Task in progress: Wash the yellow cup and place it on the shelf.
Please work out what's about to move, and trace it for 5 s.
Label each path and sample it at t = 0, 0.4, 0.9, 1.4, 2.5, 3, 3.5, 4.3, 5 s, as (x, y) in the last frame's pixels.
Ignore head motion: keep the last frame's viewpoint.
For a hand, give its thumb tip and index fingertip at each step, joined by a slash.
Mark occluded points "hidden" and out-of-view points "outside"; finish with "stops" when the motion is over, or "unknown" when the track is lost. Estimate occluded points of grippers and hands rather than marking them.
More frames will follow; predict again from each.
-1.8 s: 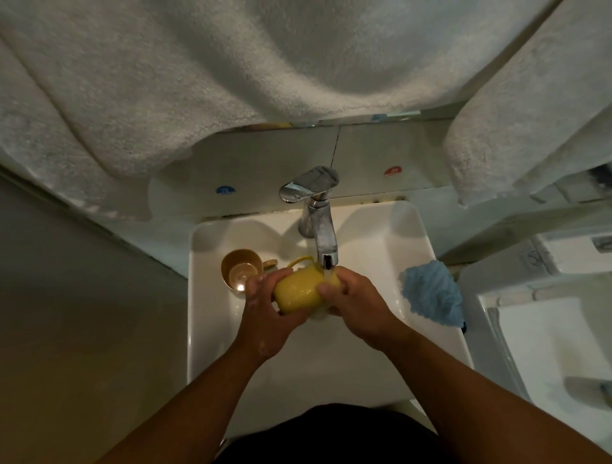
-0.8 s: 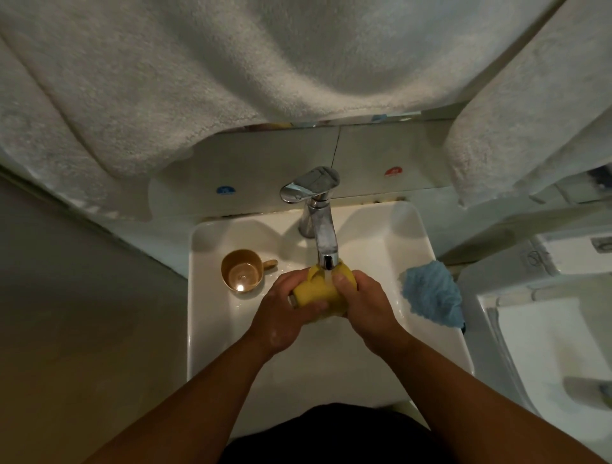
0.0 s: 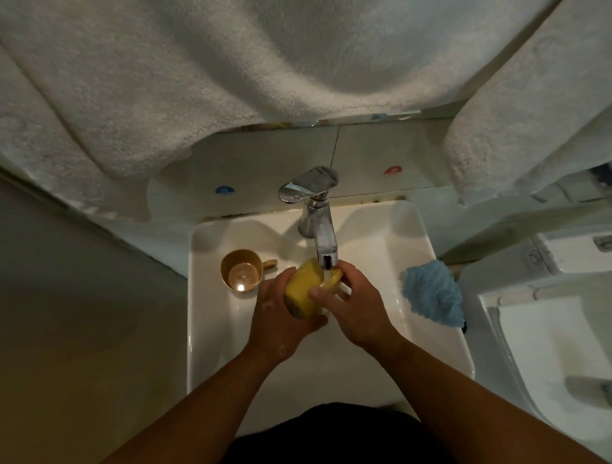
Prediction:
yellow mug: (310, 288) (305, 279) (300, 274) (301, 277) (304, 299) (333, 305) (331, 307) (308, 299) (307, 300)
left hand: (328, 320)/(292, 268) (329, 315)/(284, 257) (327, 314)/(279, 256) (329, 305)/(275, 256) (318, 294)/(283, 264) (323, 283)/(316, 296) (336, 298)/(320, 283) (324, 307)/(294, 272) (313, 304)/(295, 263)
right hand: (311, 290)/(324, 265) (312, 293)/(327, 255) (313, 285)/(318, 253) (332, 271)/(329, 249) (332, 271)/(331, 286) (350, 265)/(341, 269) (342, 262)/(337, 268) (325, 278)/(319, 272) (321, 271)/(319, 288)

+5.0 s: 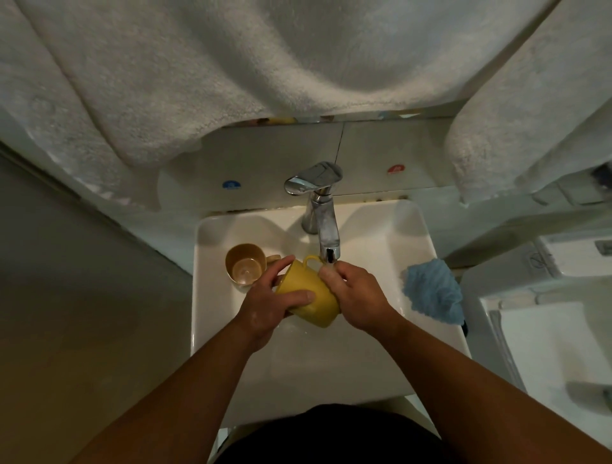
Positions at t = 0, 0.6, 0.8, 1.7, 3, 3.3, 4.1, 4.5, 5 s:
left hand: (315, 296)/(298, 257) (326, 300)/(305, 255) (324, 304)/(304, 253) (321, 300)/(292, 246) (314, 273)/(285, 252) (321, 282)/(293, 255) (326, 276)/(313, 262) (312, 264)/(312, 259) (329, 270)/(319, 279)
right hand: (323, 264)/(321, 281) (332, 263)/(331, 284) (335, 272)/(334, 289) (331, 274)/(326, 277) (333, 280)/(325, 276) (336, 277)/(332, 288) (327, 263)/(325, 275) (325, 265)/(323, 281) (331, 266)/(331, 285)

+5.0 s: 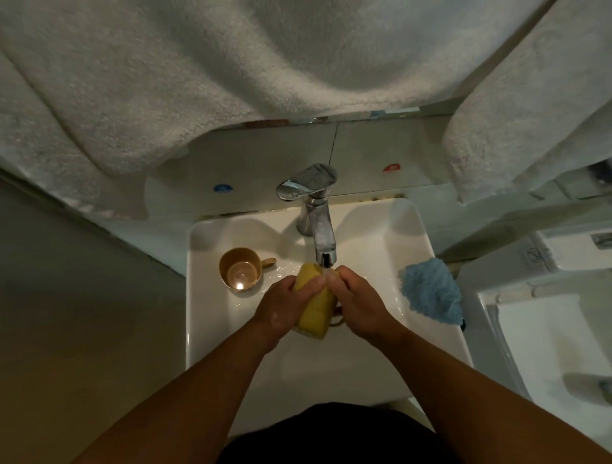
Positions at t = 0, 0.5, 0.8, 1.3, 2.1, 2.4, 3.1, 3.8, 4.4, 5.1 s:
yellow mug: (315, 301) (317, 297) (323, 286) (322, 287) (319, 297) (316, 303) (319, 300) (312, 297) (321, 297) (323, 296)
left hand: (325, 275)/(315, 283) (338, 307)/(319, 268) (339, 312)/(319, 275) (328, 315)/(313, 259) (324, 320)/(307, 273) (324, 328)/(310, 287) (324, 291)/(314, 271) (320, 321)/(304, 264) (323, 328)/(315, 269) (329, 328)/(315, 275)
right hand: (327, 270)/(328, 289) (332, 272)/(338, 297) (315, 267)/(323, 276) (324, 265)/(320, 272) (340, 260)/(325, 279) (324, 276)/(317, 280) (327, 268)/(321, 274) (319, 280)/(317, 292) (328, 285)/(332, 297) (322, 294)/(324, 299)

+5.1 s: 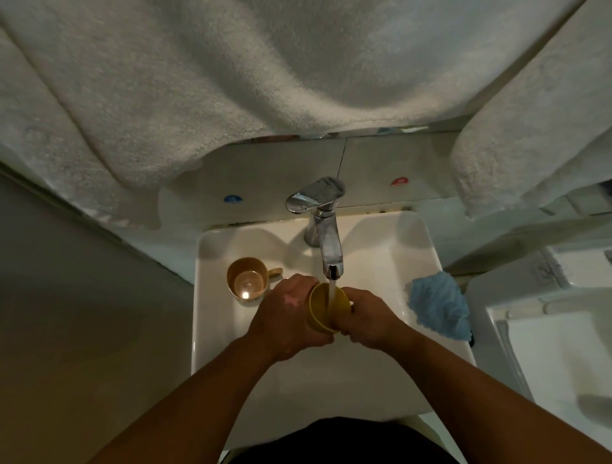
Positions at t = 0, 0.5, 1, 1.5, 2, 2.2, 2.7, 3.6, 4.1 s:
left hand: (335, 340)/(322, 286) (333, 343)/(329, 281) (338, 339)/(330, 275) (334, 349)/(321, 274) (325, 343)/(320, 285) (321, 343)/(321, 284) (326, 317)/(332, 281) (323, 338)/(311, 288) (341, 313)/(316, 280)
right hand: (328, 305)/(330, 311) (332, 305)/(339, 318) (334, 285)/(346, 313) (325, 289)/(346, 324) (327, 299)/(336, 317) (328, 288)/(336, 308) (337, 280)/(332, 301) (339, 292)/(337, 306) (342, 277)/(333, 274)

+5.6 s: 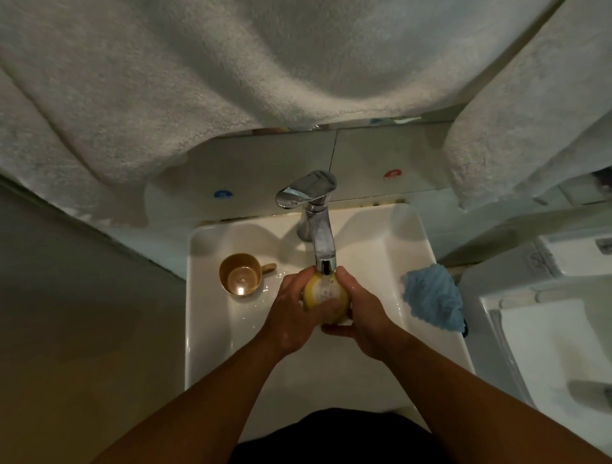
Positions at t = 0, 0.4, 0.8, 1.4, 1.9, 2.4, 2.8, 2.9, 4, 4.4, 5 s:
yellow mug: (325, 298) (319, 297) (315, 294) (323, 302) (322, 299) (315, 306) (306, 302) (309, 299) (328, 325) (388, 314) (404, 326)
left hand: (337, 297)/(322, 270) (327, 283)/(321, 269) (310, 309)/(301, 296) (292, 361)/(281, 304) (290, 360)/(283, 320) (298, 355)/(286, 317) (311, 340)/(294, 292) (315, 335)/(295, 286) (342, 351)/(321, 295) (410, 344)/(378, 283) (428, 352)/(391, 292)
right hand: (338, 268)/(321, 281) (335, 264)/(322, 275) (314, 302)/(334, 267) (310, 328)/(320, 286) (311, 327)/(323, 285) (301, 329)/(316, 285) (314, 313)/(321, 293) (329, 305)/(341, 283) (347, 349)/(342, 325) (411, 323)/(407, 311) (427, 329)/(419, 317)

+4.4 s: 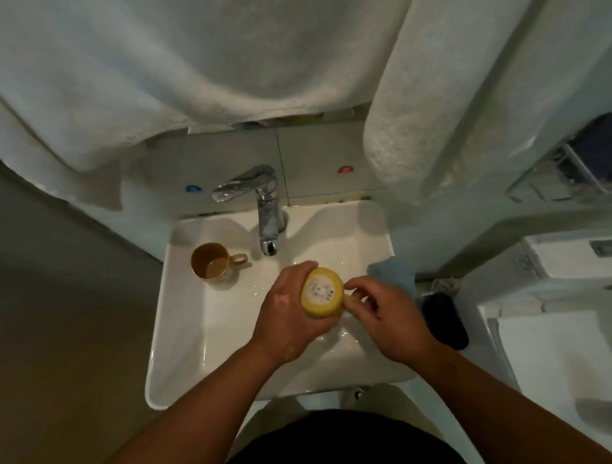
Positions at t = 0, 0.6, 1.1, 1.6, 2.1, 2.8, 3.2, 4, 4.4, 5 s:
yellow mug: (322, 293) (339, 305) (335, 304) (327, 311) (324, 306) (323, 300) (331, 286) (324, 297) (328, 285) (331, 283)
blue cloth: (394, 275) (394, 275) (394, 275) (386, 282) (373, 286) (366, 318) (370, 302) (359, 312) (359, 316) (360, 320)
left hand: (340, 320)/(315, 264) (360, 330)/(328, 273) (355, 329)/(324, 273) (334, 337)/(308, 291) (321, 336)/(315, 282) (314, 331)/(317, 268) (320, 314)/(316, 253) (330, 321)/(324, 261) (344, 320)/(327, 259) (339, 317)/(325, 254)
right hand: (344, 301)/(342, 291) (363, 310)/(358, 299) (359, 308)/(353, 300) (382, 306)/(387, 268) (379, 289)/(373, 276) (349, 343)/(327, 296) (346, 311)/(333, 293) (333, 326)/(327, 311) (323, 314)/(318, 288) (325, 308)/(325, 286)

